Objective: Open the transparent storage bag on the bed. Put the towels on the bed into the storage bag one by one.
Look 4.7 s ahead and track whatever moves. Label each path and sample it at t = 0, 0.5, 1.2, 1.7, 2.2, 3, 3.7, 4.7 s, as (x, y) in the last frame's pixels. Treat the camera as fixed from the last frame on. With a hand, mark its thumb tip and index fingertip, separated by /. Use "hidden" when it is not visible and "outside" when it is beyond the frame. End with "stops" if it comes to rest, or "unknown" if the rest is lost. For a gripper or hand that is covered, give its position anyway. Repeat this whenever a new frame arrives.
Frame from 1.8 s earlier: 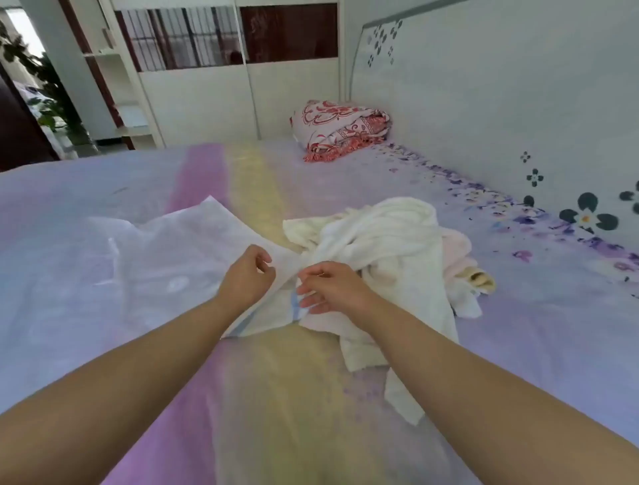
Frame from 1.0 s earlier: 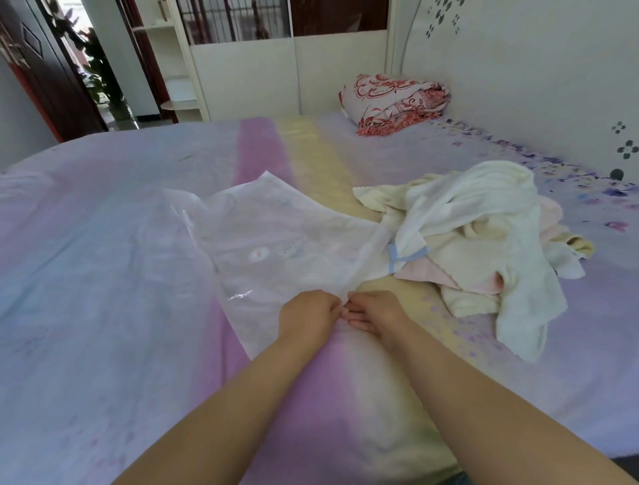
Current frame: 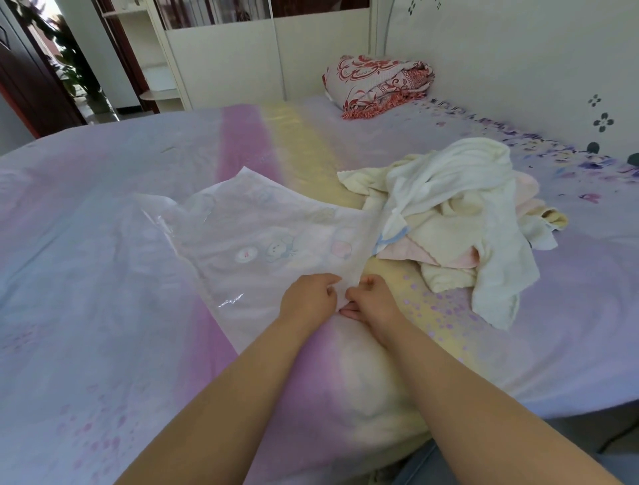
transparent storage bag: (260, 248) (271, 233) (284, 220) (250, 216) (249, 211) (234, 220) (228, 227) (233, 225)
white towel with blue trim: (437, 180) (437, 180) (437, 180) (425, 179) (421, 139) (357, 284) (331, 265) (235, 231)
left hand: (328, 287)/(339, 273) (205, 177)/(218, 161) (232, 145)/(241, 143) (297, 165)/(300, 164) (298, 162)/(303, 162) (289, 181)/(293, 181) (295, 191)/(301, 202) (287, 188)/(295, 199)
right hand: (347, 295)/(349, 285) (366, 289)/(360, 288) (387, 271)/(369, 258) (453, 153)/(512, 146) (483, 59)/(493, 61) (368, 314)/(367, 256) (334, 291)/(340, 283) (401, 185)/(401, 171)

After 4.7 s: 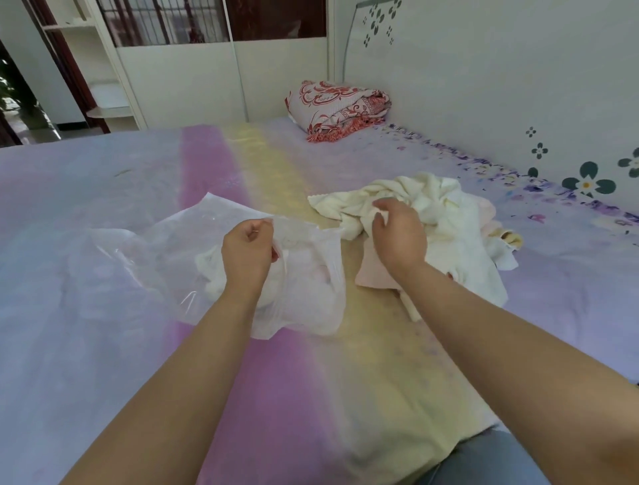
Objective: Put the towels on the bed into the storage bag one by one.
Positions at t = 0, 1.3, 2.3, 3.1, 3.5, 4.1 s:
transparent storage bag: (210, 265) (206, 271) (201, 279) (218, 273) (235, 267) (223, 275)
cream towel: (394, 205) (357, 333) (308, 321) (244, 247) stops
long white towel: (469, 250) (469, 250) (469, 250) (469, 250) (458, 223) (377, 352)
left hand: (266, 223)/(276, 234) (261, 225)/(272, 225) (265, 233)/(276, 241) (270, 229)/(278, 232) (288, 230)/(296, 228) (276, 230)/(285, 232)
right hand: (379, 216)/(378, 202) (348, 347)/(361, 274) (302, 352)/(324, 287) (376, 250)/(371, 235) (449, 224)/(457, 235) (350, 299)/(364, 282)

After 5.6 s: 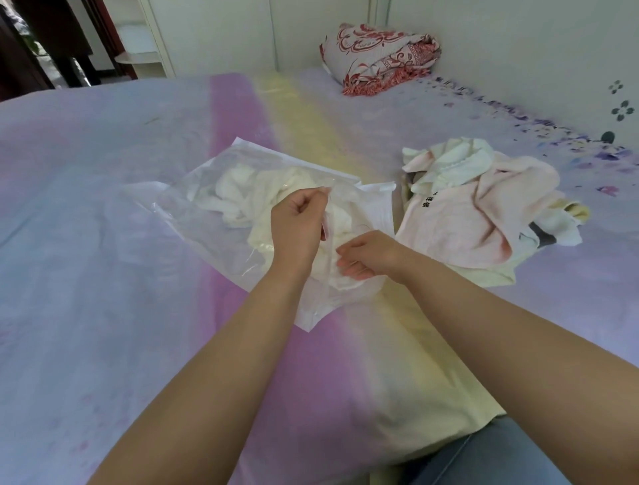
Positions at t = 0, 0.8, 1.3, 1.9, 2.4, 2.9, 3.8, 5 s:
transparent storage bag: (255, 230) (278, 231) (280, 232) (276, 231) (273, 233) (263, 233) (255, 236) (280, 235)
long white towel: (334, 240) (359, 262) (359, 262) (359, 262) (359, 262) (359, 262) hidden hidden
small white towel: (451, 163) (451, 163) (456, 162) (430, 200) (399, 256) (420, 252) (306, 193) (316, 199)
pink towel: (474, 212) (478, 213) (499, 207) (499, 207) (499, 207) (499, 207) (499, 207) (477, 252)
left hand: (326, 192)/(337, 196) (345, 208)/(358, 211) (349, 209)/(360, 211) (344, 204)/(353, 206) (337, 201)/(346, 212) (329, 201)/(340, 208) (319, 199)/(328, 199) (341, 211)/(351, 210)
right hand: (340, 252)/(337, 255) (513, 212)/(513, 211) (450, 189)/(452, 157) (406, 243)/(412, 248) (383, 280)/(400, 225) (391, 224)/(398, 220) (327, 252)/(307, 248) (430, 271)/(422, 257)

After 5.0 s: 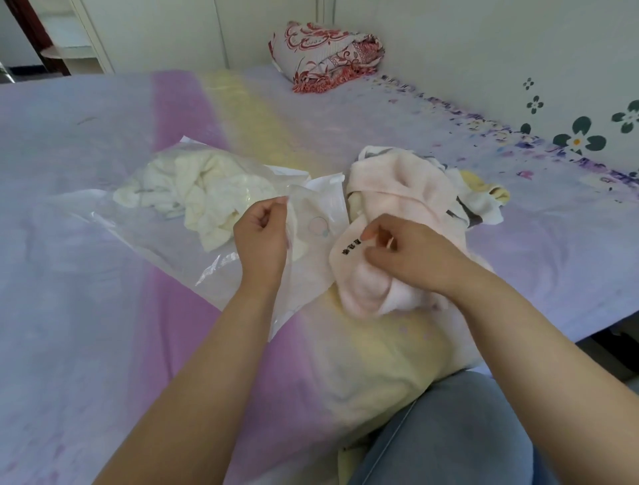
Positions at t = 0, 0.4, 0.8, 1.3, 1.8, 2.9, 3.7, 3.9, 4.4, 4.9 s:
transparent storage bag: (220, 228) (221, 229) (211, 228) (213, 230) (208, 232) (191, 230) (219, 223) stops
pink towel: (399, 230) (393, 262) (378, 306) (372, 301) (332, 311) (261, 222) (251, 220) stops
gray and white striped towel: (471, 205) (471, 205) (471, 205) (471, 205) (471, 205) (471, 205) (432, 176) (415, 190) (390, 261) (438, 177)
left hand: (281, 202)/(290, 200) (281, 203)/(291, 199) (271, 198)/(284, 194) (275, 203)/(286, 199) (276, 197)/(289, 196) (252, 200)/(261, 198) (277, 204)/(287, 202) (279, 200)/(288, 196) (277, 200)/(286, 196) (272, 196)/(284, 198)
right hand: (364, 252)/(358, 240) (408, 265)/(414, 255) (362, 271)/(344, 271) (371, 291)/(403, 257) (316, 259)/(313, 257) (270, 250)/(266, 261) (437, 180)/(421, 194) (436, 152)/(419, 165) (357, 230)/(397, 183) (464, 53)/(466, 68)

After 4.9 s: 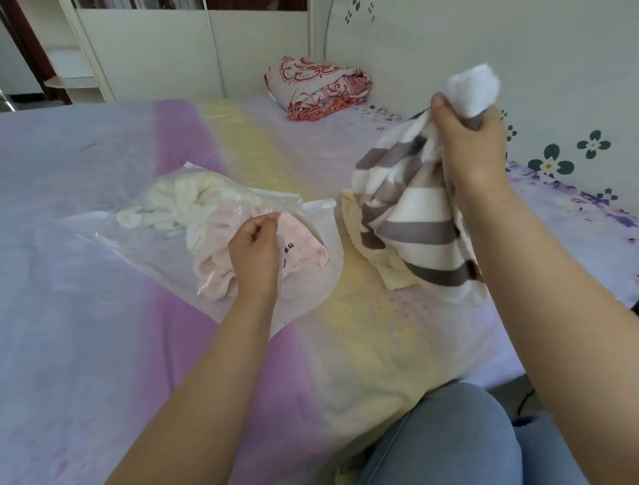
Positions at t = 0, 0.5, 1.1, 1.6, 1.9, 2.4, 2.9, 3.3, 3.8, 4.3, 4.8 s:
transparent storage bag: (220, 245) (200, 247) (200, 250) (200, 244) (189, 249) (199, 244) (186, 242) (182, 243) (181, 239) (199, 243) (214, 249)
gray and white striped towel: (419, 200) (340, 303) (379, 121) (411, 19) (383, 167) (353, 326) (287, 291) (248, 263) (234, 249) (201, 268) (201, 268)
pale cream fluffy towel: (384, 260) (384, 260) (384, 260) (384, 260) (384, 260) (384, 260) (384, 260) (384, 260) (384, 260) (384, 260) (409, 255)
left hand: (271, 217)/(282, 219) (261, 215)/(270, 221) (259, 212)/(265, 227) (260, 201)/(268, 213) (248, 199)/(255, 209) (259, 205)/(266, 215) (249, 205)/(259, 210) (244, 216)/(257, 214) (244, 219)/(257, 217) (258, 221)/(268, 229) (284, 221)/(294, 220)
right hand: (436, 98)/(439, 108) (298, 311)/(311, 263) (398, 100)/(403, 75) outside unknown

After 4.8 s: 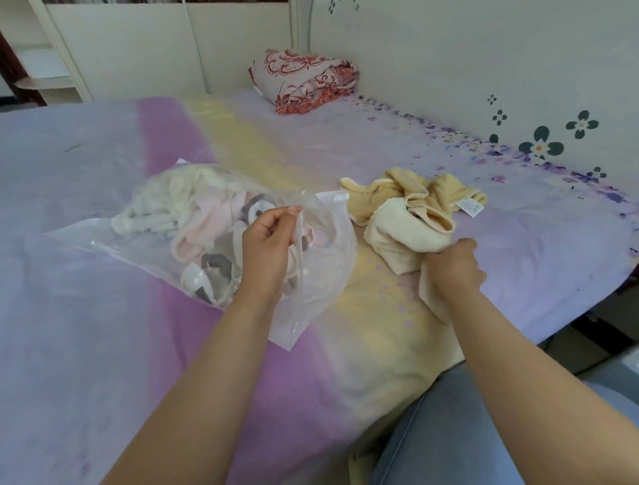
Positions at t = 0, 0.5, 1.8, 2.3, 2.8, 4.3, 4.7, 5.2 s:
transparent storage bag: (225, 242) (217, 244) (212, 236) (207, 228) (207, 240) (242, 236) stops
pale cream fluffy towel: (414, 240) (435, 185) hidden (298, 259) (295, 268) (316, 237) stops
yellow towel: (419, 193) (419, 193) (419, 193) (419, 193) (419, 193) (408, 214) (408, 270) (379, 314)
left hand: (294, 210)/(304, 209) (276, 196)/(285, 200) (271, 215)/(279, 215) (246, 212)/(253, 212) (260, 217)/(273, 220) (328, 227)/(320, 182) (390, 273)/(381, 265) (377, 268)/(371, 260)
right hand: (431, 253)/(460, 243) (425, 147)/(415, 158) unknown

